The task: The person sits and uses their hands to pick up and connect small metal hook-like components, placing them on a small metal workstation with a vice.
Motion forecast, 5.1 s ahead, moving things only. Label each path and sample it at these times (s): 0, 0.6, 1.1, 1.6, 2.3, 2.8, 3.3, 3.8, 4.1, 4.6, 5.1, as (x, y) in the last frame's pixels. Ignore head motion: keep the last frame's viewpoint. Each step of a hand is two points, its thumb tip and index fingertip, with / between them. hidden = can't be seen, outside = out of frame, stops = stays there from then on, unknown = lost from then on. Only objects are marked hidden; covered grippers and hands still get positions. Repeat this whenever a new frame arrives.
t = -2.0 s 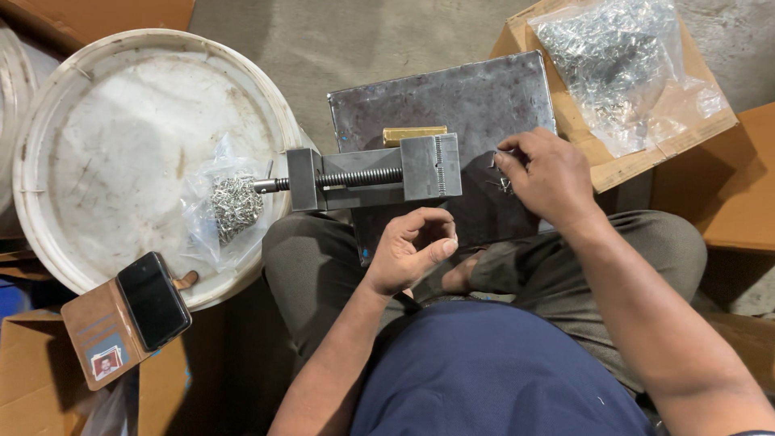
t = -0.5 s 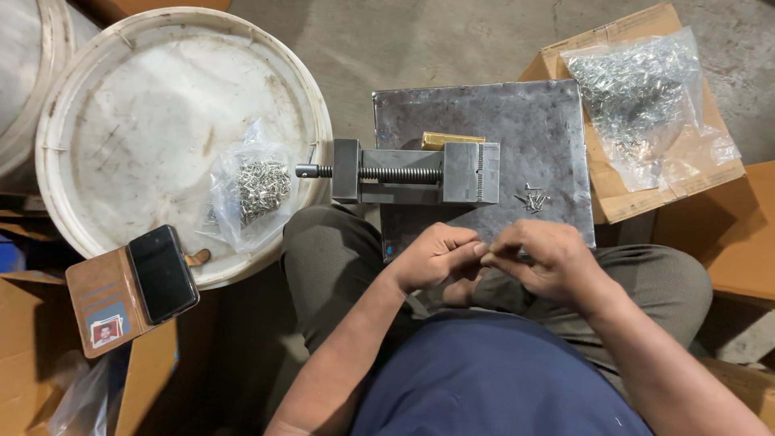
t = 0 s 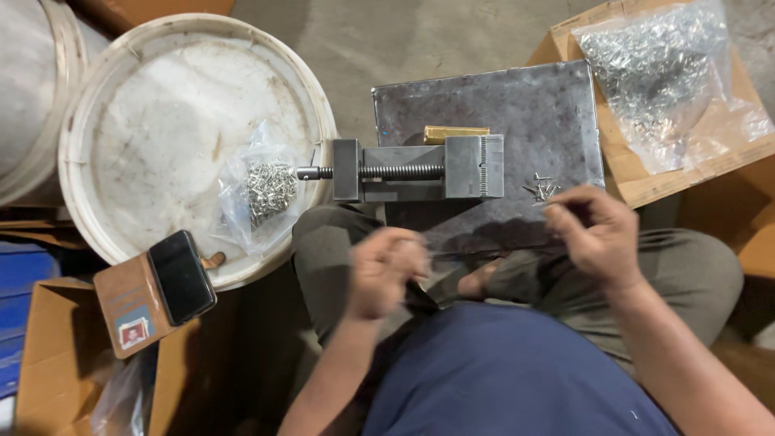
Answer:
steel screw vice: (414, 171) (414, 171) (417, 170) (409, 169) (403, 156) (418, 160) stops
brass hexagonal bar: (457, 133) (457, 133) (457, 133) (457, 133) (457, 133) (441, 131) (510, 53) (535, 110) (531, 105) (514, 99) (513, 124)
small metal hook pin: (547, 205) (566, 194) (569, 162) (556, 161) (538, 158) (538, 158) (538, 158) hidden hidden hidden hidden
left hand: (406, 242)/(418, 241) (301, 148)/(299, 135) (315, 153)/(295, 125) (334, 141)/(329, 156) (325, 147)/(319, 166) (409, 197)/(361, 159) (456, 205)/(454, 125) (453, 199)/(453, 140) (461, 182)/(454, 138) (453, 183)/(453, 135) (453, 182)/(453, 139)
right hand: (551, 210)/(556, 204) (580, 199)/(580, 194) (575, 169)/(577, 166) (463, 192)/(476, 122) (424, 193)/(429, 115) (453, 140)/(416, 108) (505, 45)/(509, 21) (553, 89)/(554, 76) (516, 118)/(558, 68) (498, 113)/(528, 62) (495, 144)/(506, 101)

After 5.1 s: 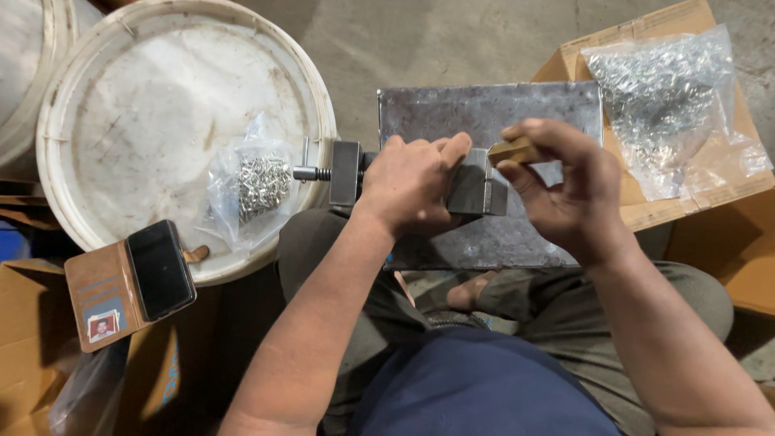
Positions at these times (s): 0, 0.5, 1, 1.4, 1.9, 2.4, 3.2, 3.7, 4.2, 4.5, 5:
brass hexagonal bar: (517, 150) (519, 150) (511, 174) (498, 199) (501, 195) (499, 169) (457, 124) (451, 138) stops
left hand: (451, 202)/(455, 159) (448, 210)/(453, 158) (447, 212)/(456, 154) (438, 211)/(450, 158) (442, 211)/(446, 159) (443, 215)/(446, 156) (440, 223)/(417, 144) (256, 124)/(277, 111) (259, 101)/(288, 110) (297, 104)/(299, 117) (294, 176)/(289, 166)
right hand: (497, 170)/(513, 129) (500, 171)/(531, 129) (496, 197)/(519, 154) (493, 215)/(505, 176) (493, 214)/(509, 171) (495, 189)/(506, 147) (450, 143)/(437, 104) (583, 84)/(557, 80) (429, 172)/(446, 127) (427, 167)/(453, 135) (440, 156)/(460, 125)

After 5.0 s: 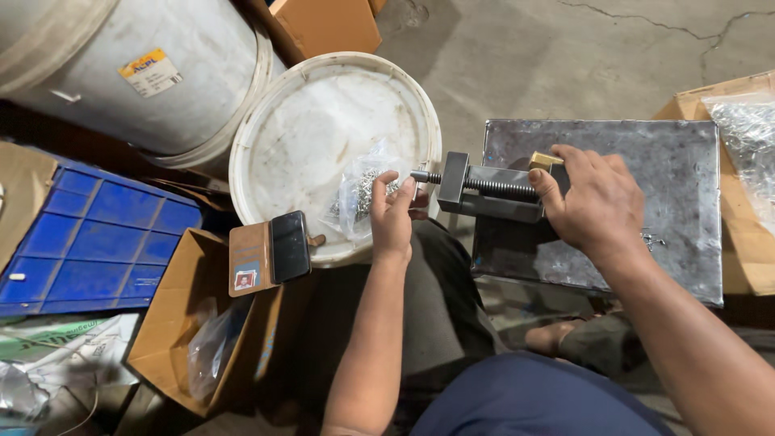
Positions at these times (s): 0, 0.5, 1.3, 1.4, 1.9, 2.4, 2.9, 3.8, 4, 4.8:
bunch of small metal pins: (579, 197) (579, 197) (569, 231) (567, 235) (561, 256) (565, 259) (546, 276) hidden hidden hidden
left hand: (406, 182)/(402, 175) (419, 165)/(413, 148) (502, 247)/(524, 251) (532, 236)/(559, 241) (556, 233)/(596, 238) (567, 233)/(581, 240) (554, 249)/(565, 260) (369, 171)/(365, 169) (371, 160)/(368, 168) (402, 187)/(404, 177)
right hand: (535, 173)/(557, 150) (597, 218)/(637, 158) (564, 243)/(595, 152) (565, 247)/(590, 156) (571, 296)/(587, 219) (657, 277)/(672, 239) (651, 280)/(658, 250) (653, 270)/(660, 258) (649, 269)/(655, 258) (614, 277)/(623, 255)

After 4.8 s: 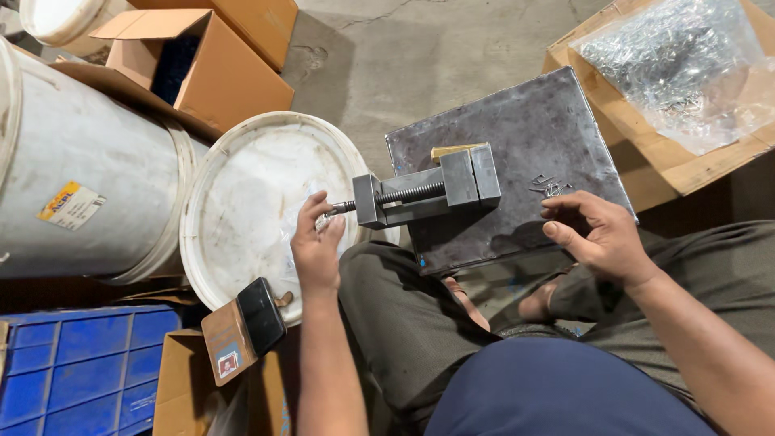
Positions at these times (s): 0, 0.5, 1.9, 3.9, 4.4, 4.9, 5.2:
steel screw vice: (424, 190) (424, 190) (408, 162) stops
square-topped metal stool: (506, 174) (506, 174) (506, 174) (506, 174) (495, 147) stops
left hand: (338, 220)/(335, 210) (334, 212)/(346, 203) (378, 310)/(359, 301) (355, 287)/(345, 278) (431, 230)/(413, 222) (427, 219)/(421, 208) (423, 212)/(423, 199)
right hand: (546, 229)/(547, 206) (545, 229)/(546, 206) (552, 200)/(562, 178) unknown

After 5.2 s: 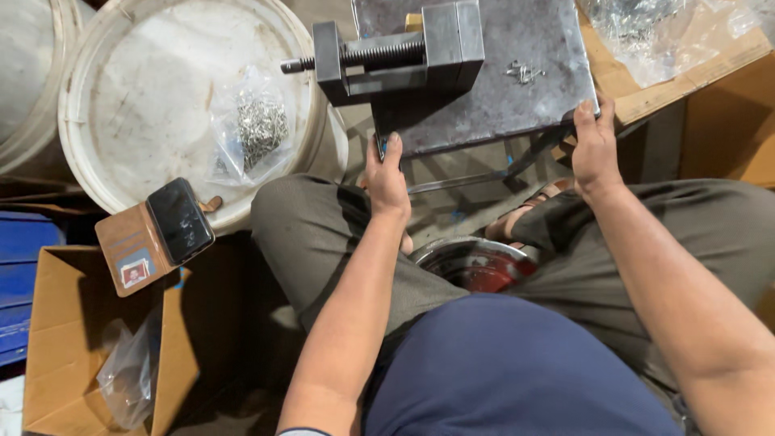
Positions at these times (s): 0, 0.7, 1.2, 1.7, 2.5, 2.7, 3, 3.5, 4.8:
square-topped metal stool: (477, 61) (484, 43) (482, 37) (480, 37) (473, 45) (473, 45) (473, 45) (473, 45) (480, 61)
left hand: (393, 126)/(392, 115) (394, 101)/(393, 95) (390, 97)/(382, 100) (395, 108)/(368, 120) (515, 206)/(490, 199) (496, 239)/(468, 235) (457, 268)/(440, 266) (330, 124)/(346, 121) (346, 148)/(321, 137)
right hand: (578, 70)/(577, 53) (570, 60)/(581, 50) (562, 58)/(571, 57) (560, 64)/(583, 71) (494, 228)/(515, 219) (489, 258)/(509, 249) (469, 272)/(484, 262) (609, 110)/(600, 97) (603, 79)/(612, 64)

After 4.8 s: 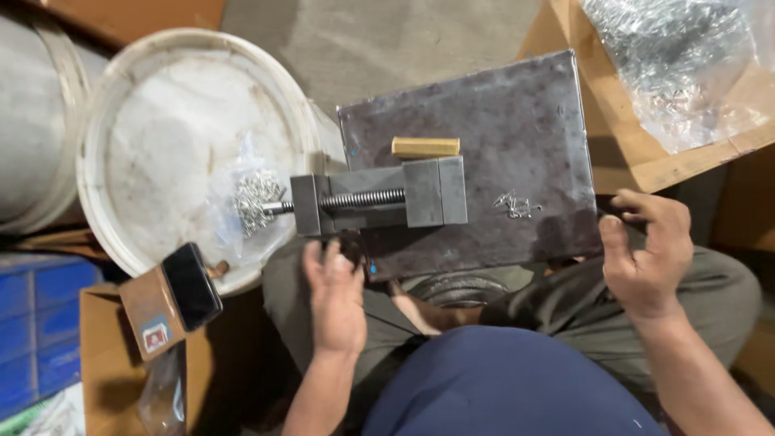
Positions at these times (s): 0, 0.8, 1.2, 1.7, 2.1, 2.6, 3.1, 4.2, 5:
small metal hook pin: hidden hidden hidden (526, 208) (531, 212) (500, 240) (451, 180) (441, 184) (441, 184)
small metal hook pin: hidden hidden hidden hidden hidden hidden hidden (522, 188) (504, 226)
left hand: (333, 262)/(312, 237) (261, 204)/(276, 195) (283, 229)/(261, 213) (283, 212)/(272, 201) (449, 284)/(445, 258) (489, 243)/(492, 255) (498, 256)/(510, 245) (488, 255)/(496, 252) (499, 240)/(513, 237)
right hand: (594, 213)/(606, 195) (537, 211)/(541, 210) (535, 212)/(543, 202) (529, 213)/(537, 207) (542, 221)/(542, 223) (510, 248)/(509, 242) (469, 189)/(466, 179) (531, 192)/(530, 181) (513, 225)/(516, 219)

